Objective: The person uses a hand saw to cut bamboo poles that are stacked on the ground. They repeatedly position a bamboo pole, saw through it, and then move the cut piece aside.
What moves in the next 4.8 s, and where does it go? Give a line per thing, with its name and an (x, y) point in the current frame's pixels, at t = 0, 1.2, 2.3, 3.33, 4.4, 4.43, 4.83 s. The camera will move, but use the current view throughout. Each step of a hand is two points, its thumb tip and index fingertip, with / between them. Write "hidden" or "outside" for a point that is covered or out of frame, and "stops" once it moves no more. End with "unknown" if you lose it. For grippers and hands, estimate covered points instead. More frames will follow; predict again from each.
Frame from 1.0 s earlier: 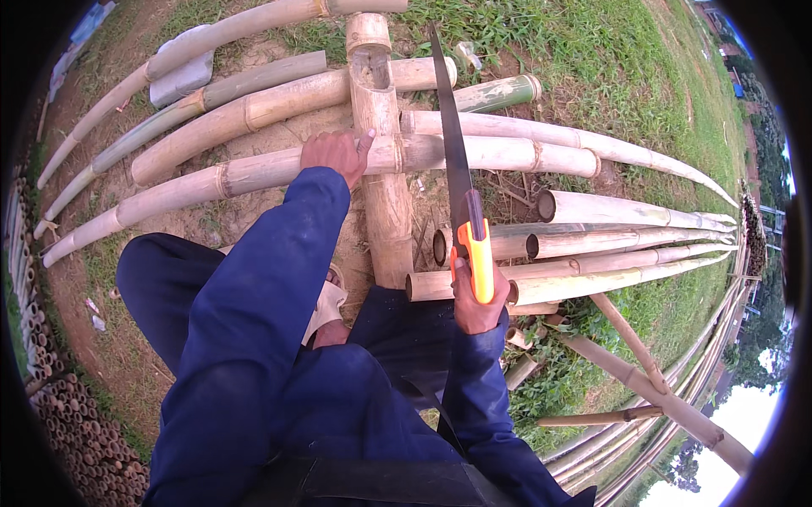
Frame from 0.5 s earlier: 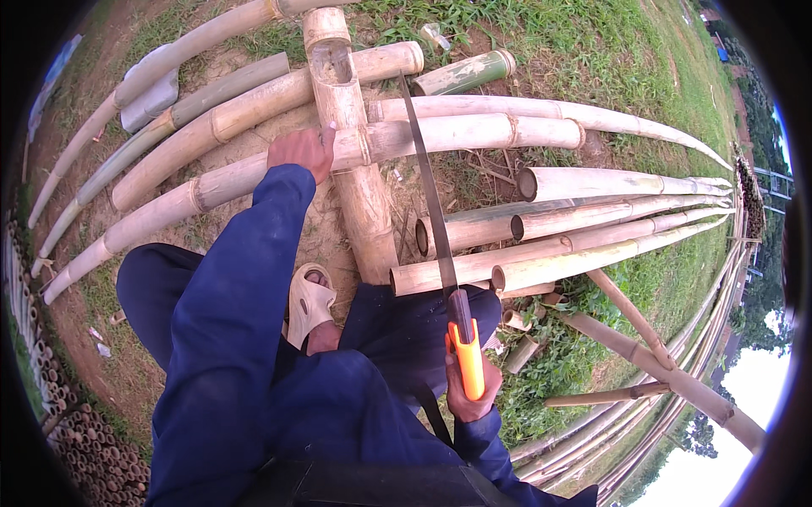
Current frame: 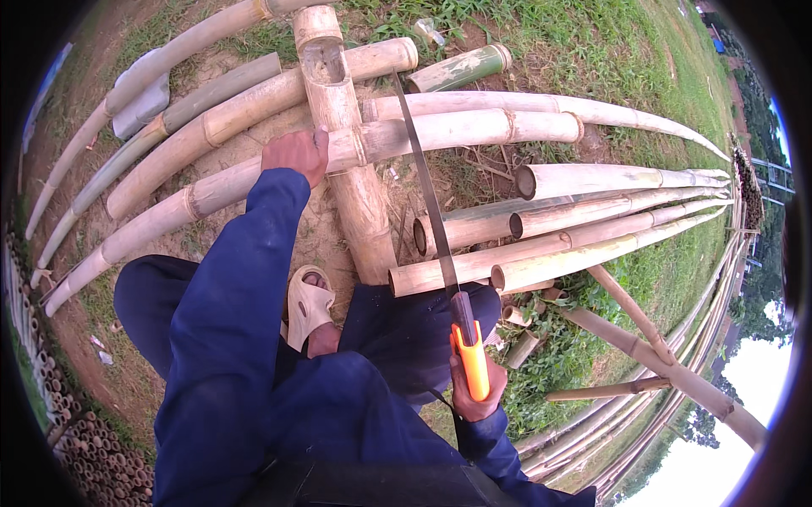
hand saw with orange and yellow handle: (443, 251) (424, 157) (437, 210) (436, 206) (450, 270) (451, 269) (440, 202)
right hand: (451, 334)/(455, 321) (425, 246)/(428, 239) (445, 300)/(448, 291) (439, 297)/(443, 288) (460, 365)/(466, 345) (465, 376)/(471, 352) (441, 290)/(446, 282)

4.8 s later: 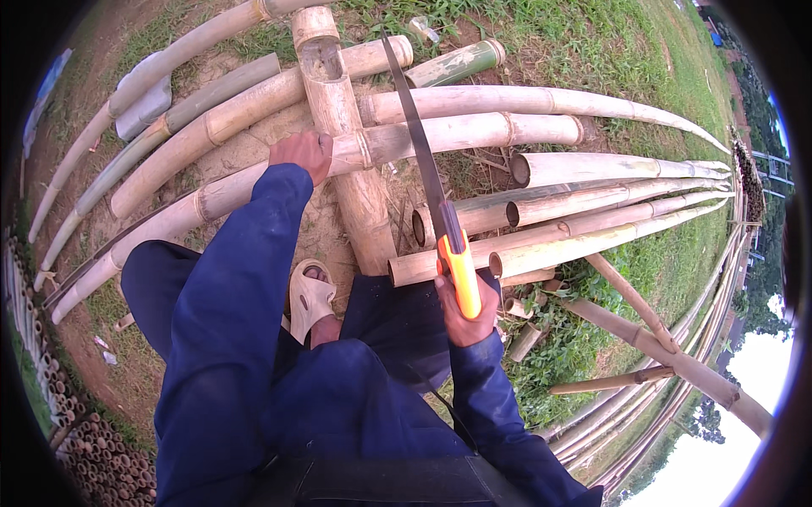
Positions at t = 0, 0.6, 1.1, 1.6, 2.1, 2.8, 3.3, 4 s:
hand saw with orange and yellow handle: (434, 193) (424, 150) (432, 179) (431, 181) (432, 202) (451, 258) (422, 148) (428, 160)
long pale bamboo pole with split end: (344, 152) (345, 152) (345, 155) (346, 148) (339, 147) (340, 147) (342, 137) (341, 131)
left hand: (324, 135)/(310, 151) (325, 132)/(315, 148) (328, 137)/(310, 153) (326, 128)/(309, 146) (322, 125)/(303, 140) (321, 131)/(304, 150) (326, 115)/(307, 132) (327, 111)/(305, 129)
right hand: (438, 281)/(442, 272) (435, 229)/(433, 220) (437, 270)/(440, 259) (438, 267)/(440, 261) (441, 288)/(444, 284) (462, 348)/(465, 333) (435, 227)/(435, 223) (438, 239)/(443, 246)

